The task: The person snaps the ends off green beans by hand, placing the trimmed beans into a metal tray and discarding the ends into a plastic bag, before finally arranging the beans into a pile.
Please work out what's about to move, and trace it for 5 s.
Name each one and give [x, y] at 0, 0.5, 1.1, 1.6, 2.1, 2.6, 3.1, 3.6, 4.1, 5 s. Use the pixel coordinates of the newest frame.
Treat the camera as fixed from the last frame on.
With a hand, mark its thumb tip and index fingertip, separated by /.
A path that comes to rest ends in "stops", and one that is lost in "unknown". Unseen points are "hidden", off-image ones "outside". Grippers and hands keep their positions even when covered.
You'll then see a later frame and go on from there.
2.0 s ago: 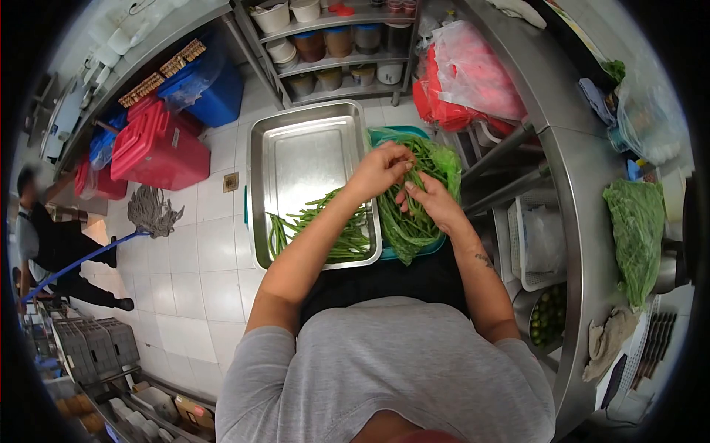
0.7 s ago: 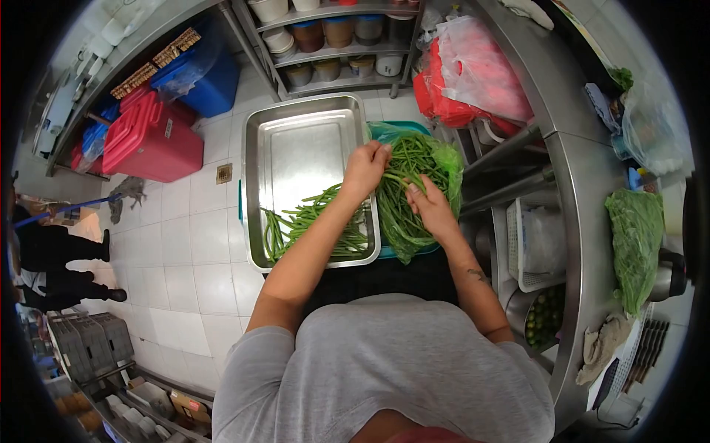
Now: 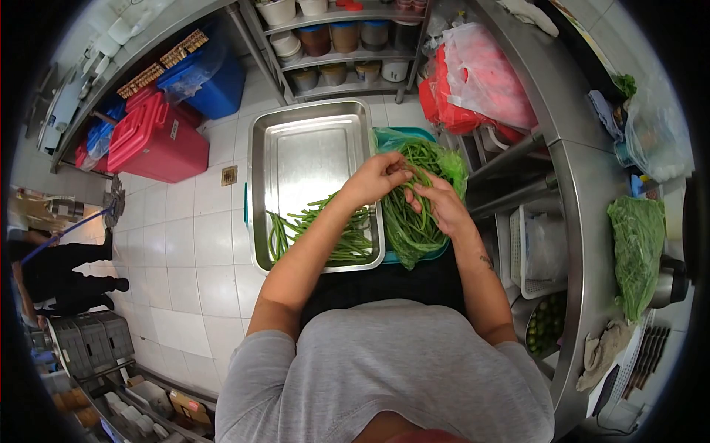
left hand: [409, 176]/[406, 173] [404, 170]/[401, 167] [408, 164]/[401, 166] [408, 174]/[407, 180] [415, 178]/[407, 173] [414, 175]/[408, 170] [407, 176]/[410, 170] [407, 180]/[404, 182] [401, 154]/[399, 162] [405, 187]/[400, 195]
right hand: [415, 184]/[403, 169] [410, 182]/[416, 175] [422, 180]/[416, 176] [420, 179]/[415, 176] [417, 182]/[414, 178] [419, 188]/[422, 178] [415, 189]/[414, 189] [422, 183]/[415, 172] [425, 180]/[413, 178] [436, 156]/[425, 157]

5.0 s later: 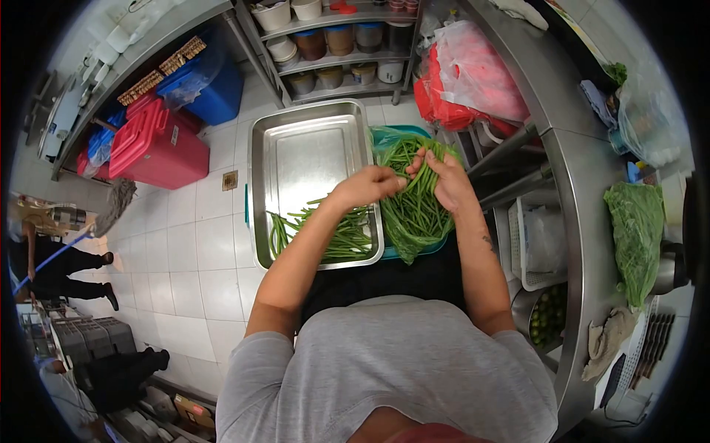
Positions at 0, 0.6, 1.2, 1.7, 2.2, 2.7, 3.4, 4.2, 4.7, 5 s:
handful of green beans: [426, 172] [429, 163] [427, 164] [435, 160] [433, 157] [432, 159] [427, 155] [438, 160] [433, 168] [429, 174]
left hand: [401, 181]/[396, 189] [397, 168]/[394, 164] [397, 156]/[396, 161] [412, 175]/[409, 165] [413, 172]/[411, 166] [406, 176]/[400, 179] [419, 173]/[415, 171] [407, 169]/[403, 169] [403, 167]/[408, 174] [404, 196]/[407, 187]
right hand: [429, 150]/[420, 151] [444, 143]/[435, 142] [443, 149]/[433, 148] [452, 146]/[443, 143] [448, 141]/[439, 139] [447, 147]/[438, 144] [443, 142]/[434, 142] [455, 147]/[448, 143] [439, 155]/[433, 147] [428, 156]/[417, 150]

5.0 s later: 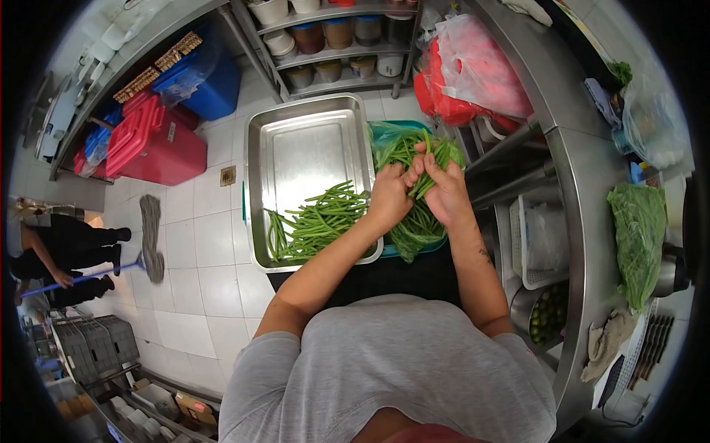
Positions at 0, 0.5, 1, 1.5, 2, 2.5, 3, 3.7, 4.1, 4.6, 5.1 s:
handful of green beans: [430, 172] [412, 175] [423, 172] [324, 226] hidden hidden hidden hidden hidden hidden hidden
pile of trimmed green beans: [325, 219] [325, 219] [325, 219] [325, 219] [321, 236] stops
small bunch of green beans: [276, 235] [276, 235] [276, 235] [276, 241] [307, 209] hidden hidden hidden hidden hidden hidden
pair of green beans: hidden hidden hidden hidden hidden hidden hidden hidden hidden [317, 167] [310, 205]
left hand: [404, 193]/[407, 185] [395, 167]/[403, 155] [411, 160]/[408, 155] [279, 201]/[267, 207] [293, 194]/[296, 179] [349, 216]/[347, 197] [281, 252]/[281, 240] [281, 249]/[288, 205] [286, 229]/[285, 220] [289, 173]/[293, 163] [290, 208]/[291, 201]
right hand: [430, 155]/[418, 148] [400, 185]/[395, 184] [415, 185]/[413, 184] [333, 240]/[330, 222] [349, 246]/[345, 214] [364, 234]/[357, 224] [321, 213]/[321, 179] [333, 243]/[324, 208] [334, 241]/[329, 215] [345, 213]/[333, 210] [336, 232]/[322, 216]

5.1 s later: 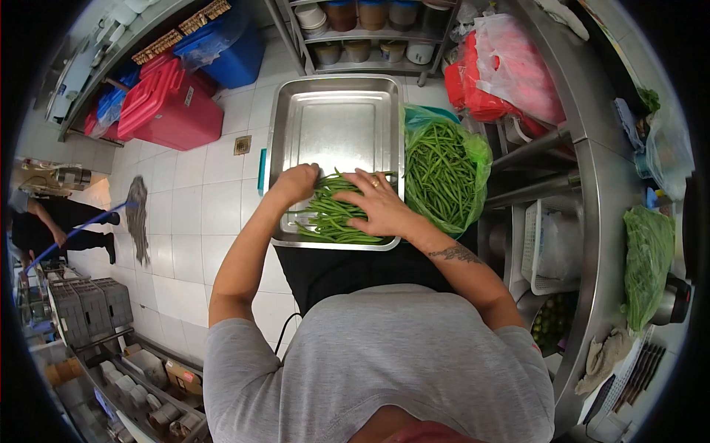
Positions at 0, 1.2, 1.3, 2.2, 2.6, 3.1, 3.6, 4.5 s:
single green bean: hidden [303, 150] [317, 132] hidden hidden hidden hidden hidden
left hand: [310, 181]/[311, 174] [283, 158]/[289, 150] [289, 146]/[296, 137] [298, 165]/[297, 162] [298, 183]/[299, 172] [305, 197]/[300, 194] [313, 191]/[308, 194] [329, 167]/[330, 165]
right hand: [356, 211]/[344, 192] [367, 196]/[356, 177] [368, 197]/[355, 178] [371, 178]/[364, 175] [370, 178]/[371, 177] [370, 221]/[372, 196] [365, 230]/[351, 215] [372, 209]/[366, 193]

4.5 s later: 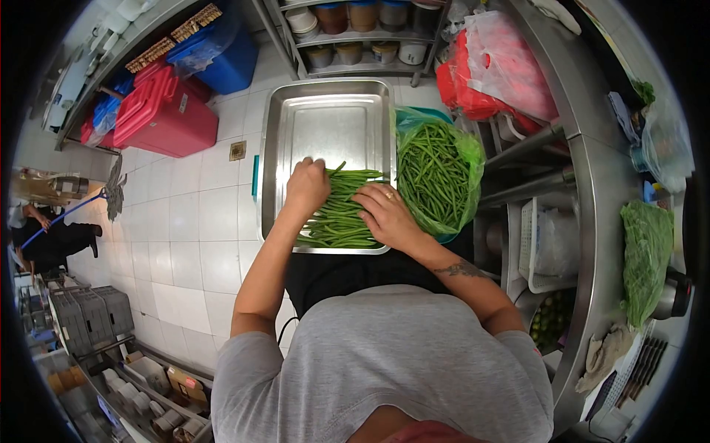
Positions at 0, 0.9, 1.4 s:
left hand: [321, 172]/[322, 170] [311, 219]/[312, 213] [319, 233]/[313, 223]

